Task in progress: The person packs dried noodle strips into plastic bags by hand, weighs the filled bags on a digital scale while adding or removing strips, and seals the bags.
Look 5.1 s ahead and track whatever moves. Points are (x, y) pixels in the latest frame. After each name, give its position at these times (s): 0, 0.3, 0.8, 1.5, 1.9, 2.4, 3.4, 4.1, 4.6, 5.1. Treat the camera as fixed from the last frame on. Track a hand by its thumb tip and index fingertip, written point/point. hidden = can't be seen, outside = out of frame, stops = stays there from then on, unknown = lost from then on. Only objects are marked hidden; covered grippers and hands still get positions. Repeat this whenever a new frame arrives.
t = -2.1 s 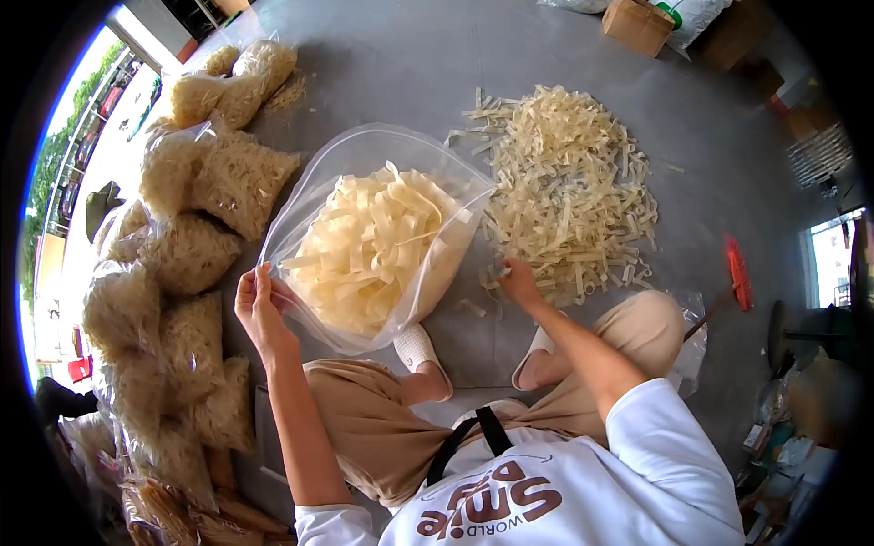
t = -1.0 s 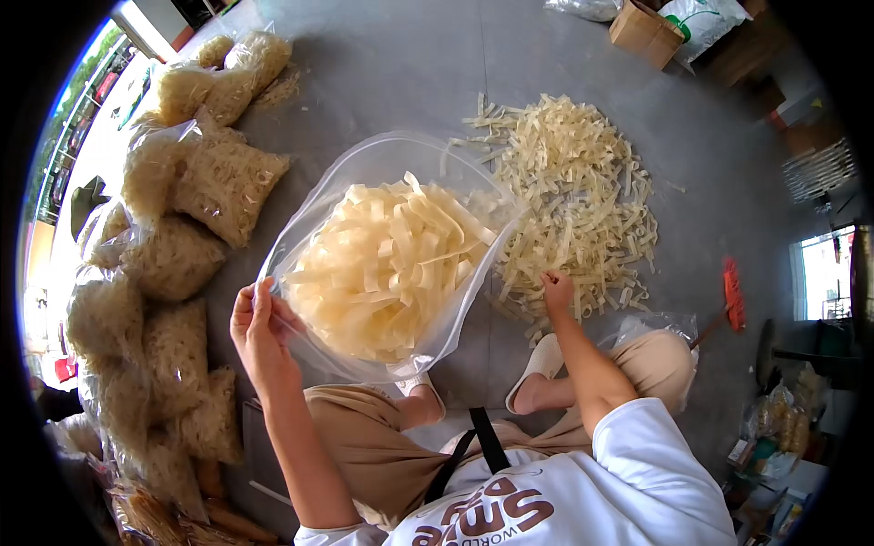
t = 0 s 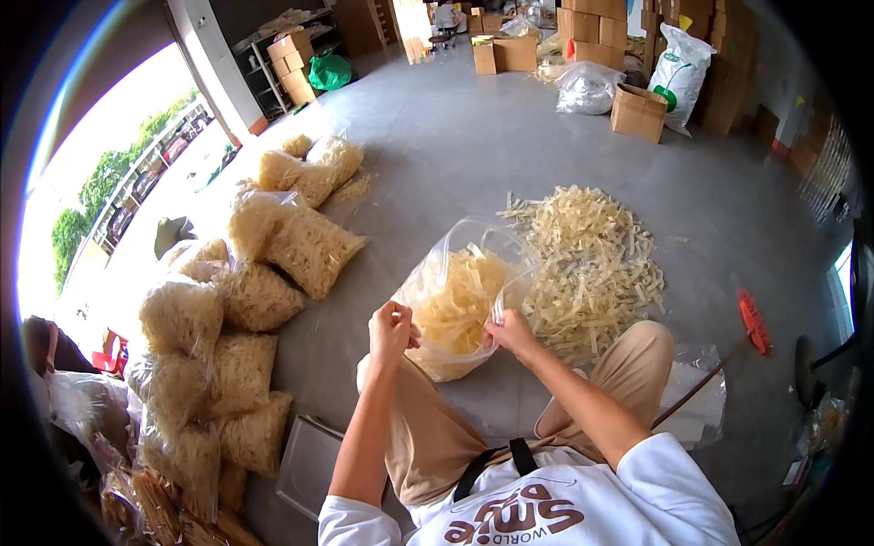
clear zip bag of dried noodle strips: (462, 300) (472, 306) (469, 314) (481, 349) (475, 338) (472, 333) stops
left hand: (408, 308)/(409, 315) (425, 313)/(408, 280) (385, 320)/(389, 337) (435, 389)/(444, 414) (453, 404)/(450, 411) (464, 422)/(455, 422) (462, 434)/(452, 438) (453, 432)/(450, 434) (455, 431)/(448, 443) (467, 404)/(448, 409)
right hand: (480, 320)/(487, 330) (522, 352)/(519, 358) (549, 295)/(544, 306) (561, 330)/(557, 336) (514, 422)/(506, 414) (496, 393)/(495, 388) (487, 404)/(481, 396) (459, 424)/(455, 417) (466, 395)/(457, 393) (471, 384)/(462, 382)

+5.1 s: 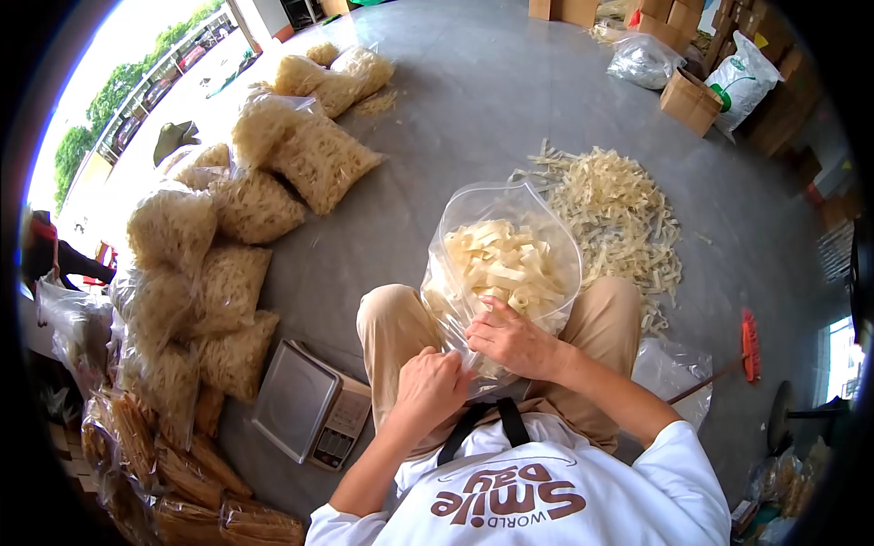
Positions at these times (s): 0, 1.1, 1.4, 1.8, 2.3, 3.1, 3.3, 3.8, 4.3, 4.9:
clear zip bag of dried noodle strips: (501, 284) (505, 309) (501, 310) (502, 310) (505, 308) (497, 304) (496, 309) stops
left hand: (476, 370)/(454, 371) (480, 419)/(468, 426) (482, 420)/(472, 427) (481, 399)/(468, 405) (485, 398)/(480, 401) (486, 364)/(478, 370) (485, 376)/(483, 378) (492, 386)/(481, 393) (485, 404)/(476, 411) (483, 400)/(472, 407)
right hand: (485, 347)/(475, 343) (488, 392)/(483, 388) (492, 381)/(487, 376) (497, 373)/(493, 370) (492, 378)/(487, 374) (499, 350)/(501, 347) (497, 360)/(496, 357) (499, 363)/(498, 358) (509, 349)/(501, 348) (500, 361)/(496, 361)

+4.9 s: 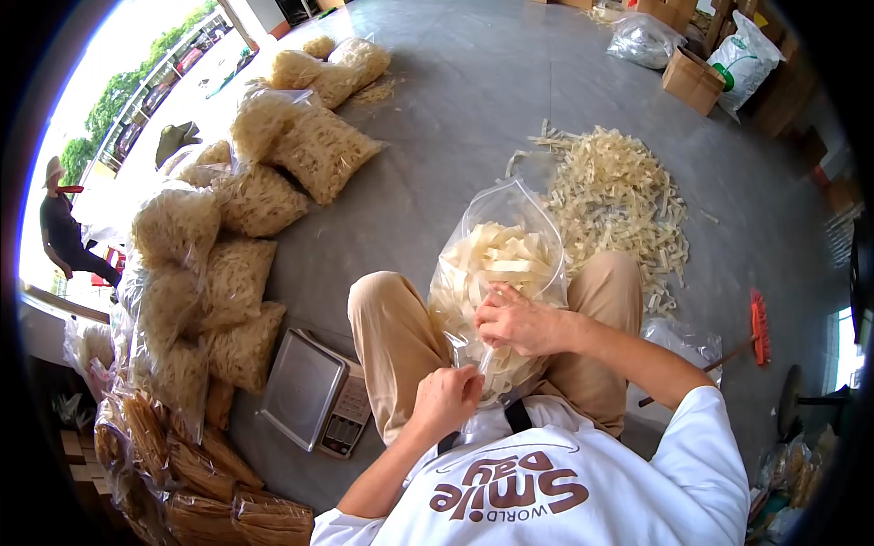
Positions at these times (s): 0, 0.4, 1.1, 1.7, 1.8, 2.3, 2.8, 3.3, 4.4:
left hand: (482, 380)/(472, 387) (506, 371)/(489, 379) (503, 368)/(490, 381) (505, 367)/(493, 378) (506, 368)/(497, 377) (507, 367)/(490, 382) (503, 353)/(486, 362) (511, 356)/(493, 366) (510, 355)/(483, 367)
right hand: (500, 340)/(496, 340) (512, 348)/(506, 350) (518, 326)/(517, 325) (507, 357)/(500, 353) (507, 359)/(500, 355) (516, 343)/(504, 342) (514, 328)/(508, 326) (517, 342)/(506, 341) (520, 318)/(510, 317)

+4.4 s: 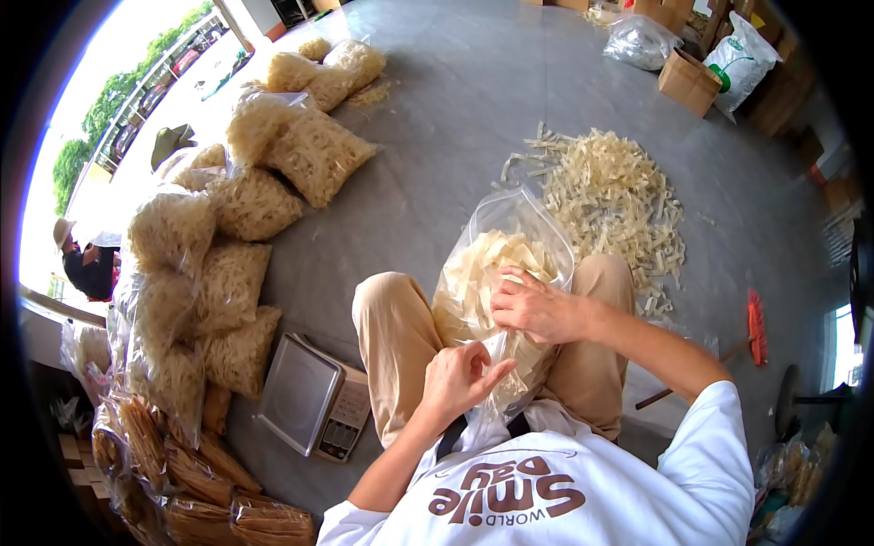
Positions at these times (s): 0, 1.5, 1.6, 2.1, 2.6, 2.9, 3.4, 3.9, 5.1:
left hand: (507, 361)/(479, 374) (504, 351)/(490, 361) (505, 350)/(490, 361) (503, 345)/(489, 358) (503, 341)/(503, 344) (502, 347)/(494, 352) (504, 347)/(498, 355) (504, 349)/(492, 360) (507, 326)/(499, 333)
right hand: (517, 324)/(507, 324) (511, 331)/(508, 332) (515, 327)/(509, 328) (512, 318)/(503, 319) (516, 326)/(506, 328) (516, 322)/(503, 325) (511, 335)/(503, 335) (513, 322)/(511, 322) (510, 314)/(501, 307)

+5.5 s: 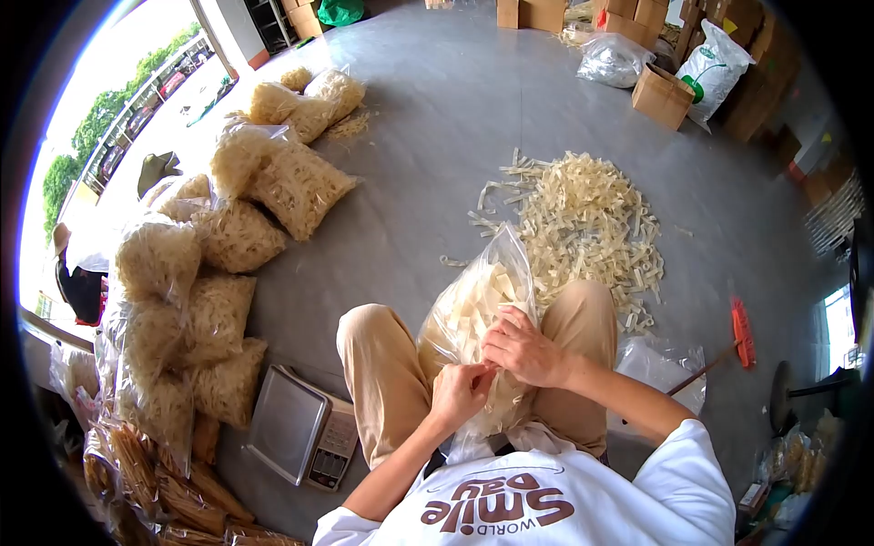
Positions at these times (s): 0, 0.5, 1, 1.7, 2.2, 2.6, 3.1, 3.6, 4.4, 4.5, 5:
left hand: (492, 372)/(484, 379) (494, 368)/(479, 377) (479, 414)/(470, 420) (480, 412)/(470, 420) (479, 416)/(472, 420) (486, 403)/(464, 409) (493, 380)/(483, 390) (492, 380)/(480, 390) (493, 357)/(484, 366) stops
right hand: (493, 358)/(492, 355) (498, 349)/(483, 352) (489, 367)/(478, 358) (492, 369)/(489, 367) (495, 375)/(478, 372) (496, 350)/(483, 348) (501, 348)/(498, 349) (501, 351)/(491, 346) (501, 345)/(496, 338) (499, 346)/(496, 342) (503, 313)/(497, 306)

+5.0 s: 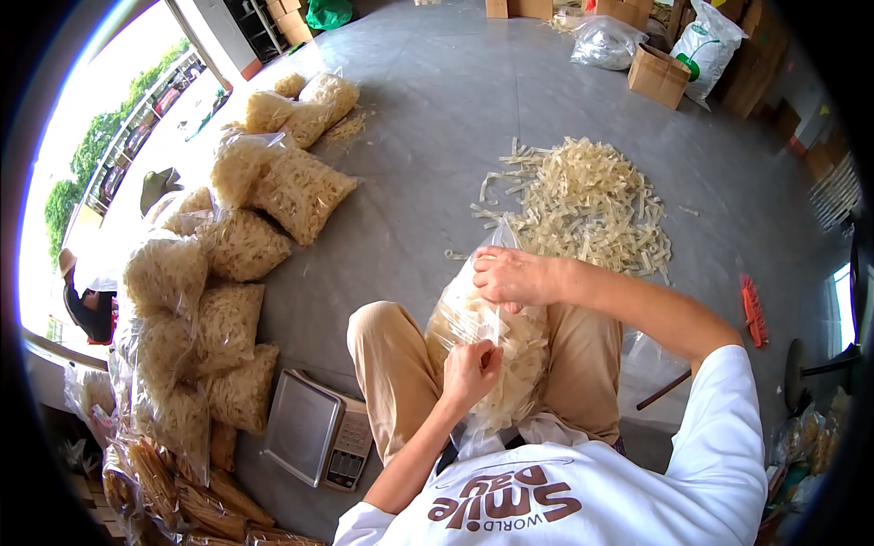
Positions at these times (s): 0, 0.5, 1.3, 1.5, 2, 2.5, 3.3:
clear zip bag of dried noodle strips: (489, 339) (490, 331) (483, 332) (481, 334) (471, 340) (469, 336) (486, 338)
left hand: (498, 350)/(487, 361) (498, 352)/(487, 362) (495, 368)/(486, 373) (482, 384)/(474, 386) (457, 441)/(446, 445) (449, 416)/(413, 390) (449, 396)/(467, 395)
right hand: (507, 304)/(500, 297) (512, 221)/(508, 217) (500, 307)/(502, 309) (488, 301)/(491, 302) (485, 309)/(484, 305) (475, 251)/(478, 237) (524, 238)/(515, 249)

